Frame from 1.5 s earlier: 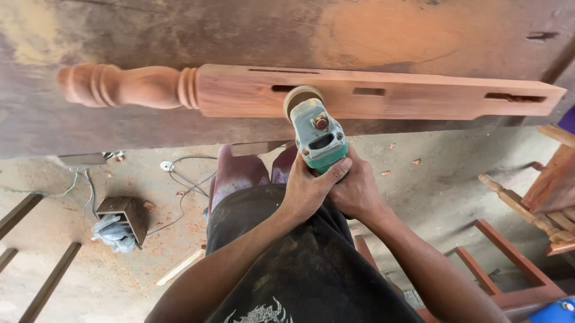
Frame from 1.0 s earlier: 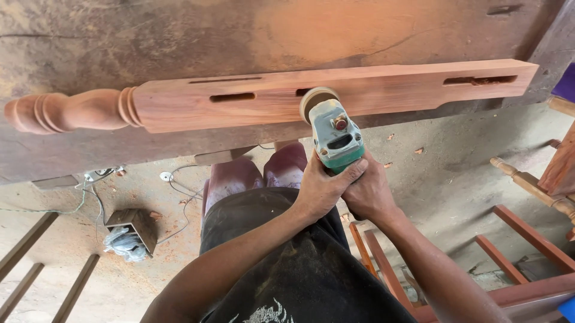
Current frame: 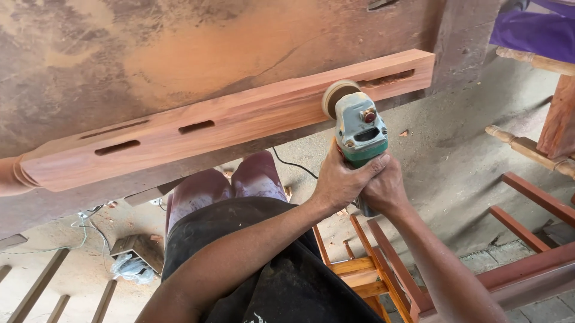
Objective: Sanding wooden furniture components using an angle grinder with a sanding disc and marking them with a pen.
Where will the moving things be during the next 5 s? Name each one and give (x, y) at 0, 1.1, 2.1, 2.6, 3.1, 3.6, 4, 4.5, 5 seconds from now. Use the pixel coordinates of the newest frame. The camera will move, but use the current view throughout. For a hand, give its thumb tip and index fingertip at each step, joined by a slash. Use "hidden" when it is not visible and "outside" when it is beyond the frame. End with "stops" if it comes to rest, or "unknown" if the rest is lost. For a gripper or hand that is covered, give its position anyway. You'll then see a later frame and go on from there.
green angle grinder with sanding disc: (362, 144) (438, 117) (234, 166) (112, 201) (34, 223) (129, 194) (234, 169) (345, 144) (413, 130)
left hand: (384, 163)/(361, 138) (465, 135)/(422, 107) (244, 186)/(243, 159) (111, 220)/(129, 194) (44, 237)/(71, 213) (136, 211)/(148, 187) (251, 188)/(247, 165) (369, 166)/(353, 139) (444, 150)/(412, 123)
right hand: (351, 161)/(354, 153) (419, 133)/(417, 127) (232, 188)/(240, 167) (121, 227)/(135, 191) (42, 251)/(46, 215) (138, 219)/(145, 185) (238, 193)/(244, 165) (336, 164)/(338, 152) (400, 148)/(404, 140)

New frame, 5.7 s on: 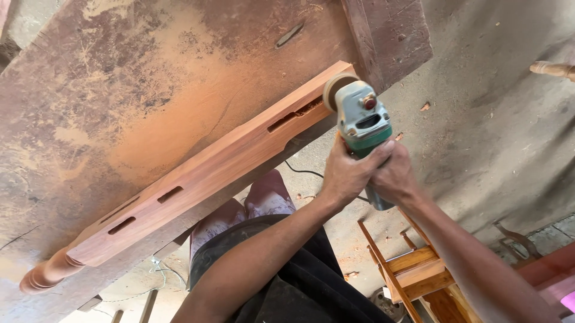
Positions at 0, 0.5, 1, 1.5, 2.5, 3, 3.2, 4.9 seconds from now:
green angle grinder with sanding disc: (366, 132) (390, 205) (385, 210) (389, 238) (375, 242) (346, 235) (344, 229) (351, 309)
turned wooden furniture leg with mortises: (184, 184) (195, 170) (141, 179) (128, 143) (163, 182) (176, 201) (175, 200) (168, 185)
left hand: (389, 149)/(365, 128) (234, 189)/(221, 156) (173, 279)/(143, 207) (121, 159)/(129, 159) (206, 192)/(170, 175) (236, 208)/(207, 198) (234, 221)/(210, 195) unknown
right hand: (356, 156)/(357, 151) (375, 218)/(382, 200) (372, 226)/(378, 210) (378, 255)/(378, 235) (353, 268)/(363, 242) (327, 260)/(335, 239) (326, 251)/(334, 233) outside/(332, 299)

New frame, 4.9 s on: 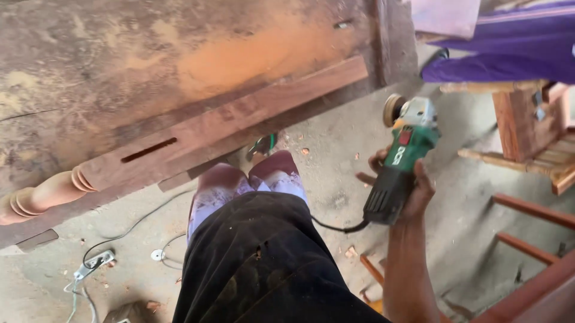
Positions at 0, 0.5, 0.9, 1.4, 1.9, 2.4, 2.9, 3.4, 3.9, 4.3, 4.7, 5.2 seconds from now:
green angle grinder with sanding disc: (403, 157) (447, 100) (419, 47) (410, 40) (415, 42) stops
turned wooden furniture leg with mortises: (193, 136) (193, 136) (193, 136) (193, 136) (193, 136) (193, 136) (209, 131) (214, 130) (215, 129) (219, 127) (220, 125) (222, 124)
clear ballpoint pen: hidden hidden hidden (366, 173) (419, 107) (438, 72) (409, 58) (403, 56) (402, 56) (402, 56) (408, 53) (405, 52)
right hand: (420, 159)/(391, 144) (443, 107)/(444, 101) (414, 58)/(442, 39) (404, 57)/(433, 35) (413, 108)/(423, 83) (423, 69)/(423, 68) (395, 56)/(396, 49) (383, 54)/(392, 48) (382, 55)/(391, 48) (382, 55)/(390, 48) (388, 52)/(393, 45) (385, 52)/(392, 44)

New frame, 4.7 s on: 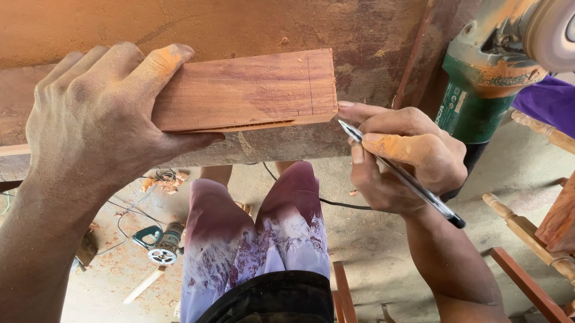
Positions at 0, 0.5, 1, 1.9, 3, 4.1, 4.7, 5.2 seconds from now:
green angle grinder with sanding disc: (482, 92) (482, 92) (482, 92) (482, 92) (482, 92) (482, 92) (482, 92) (316, 154)
turned wooden furniture leg with mortises: (58, 104) (56, 105) (56, 106) outside stops
clear ballpoint pen: (402, 173) (396, 168) (394, 169) hidden outside hidden hidden hidden
left hand: (221, 142)/(178, 59) (221, 143)/(177, 58) (222, 150)/(178, 59) (154, 318)/(156, 294) outside outside outside outside
right hand: (358, 136)/(374, 129) (351, 133)/(372, 126) (348, 133)/(370, 126) (388, 266)/(432, 254) outside outside outside unknown

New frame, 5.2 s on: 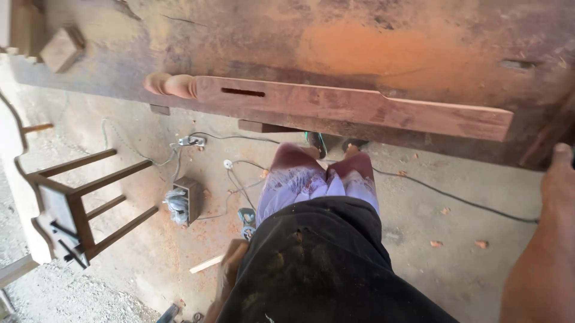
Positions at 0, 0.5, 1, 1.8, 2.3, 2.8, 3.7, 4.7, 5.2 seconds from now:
green angle grinder with sanding disc: (484, 146) (374, 151) (277, 155) (236, 124) (220, 119) (225, 121) (233, 126) (242, 114) (258, 130)
left hand: (253, 253)/(252, 245) (249, 195)/(251, 186) (239, 147)/(273, 144) (212, 123)/(231, 119) (196, 118)/(215, 117) (205, 121)/(222, 118) (210, 126)/(226, 121) (229, 115)/(245, 113) (240, 132)/(257, 128)

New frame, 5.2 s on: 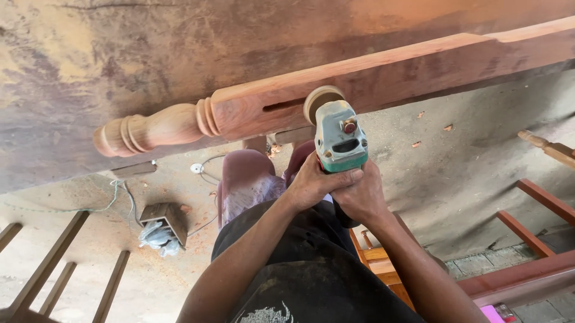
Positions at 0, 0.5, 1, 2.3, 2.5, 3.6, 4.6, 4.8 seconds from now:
green angle grinder with sanding disc: (342, 153) (285, 169) (249, 173) (251, 158) (275, 151) (454, 164) (278, 160) (245, 161)
left hand: (356, 177)/(353, 153) (304, 191)/(305, 167) (271, 190)/(273, 160) (274, 177)/(278, 153) (295, 171)/(297, 146) (388, 181)/(362, 146) (288, 181)/(287, 153) (254, 182)/(258, 155)
right hand: (329, 177)/(333, 157) (282, 194)/(290, 162) (257, 197)/(261, 158) (257, 187)/(262, 143) (276, 179)/(281, 145) (433, 177)/(438, 162) (284, 180)/(278, 161) (255, 181)/(249, 165)

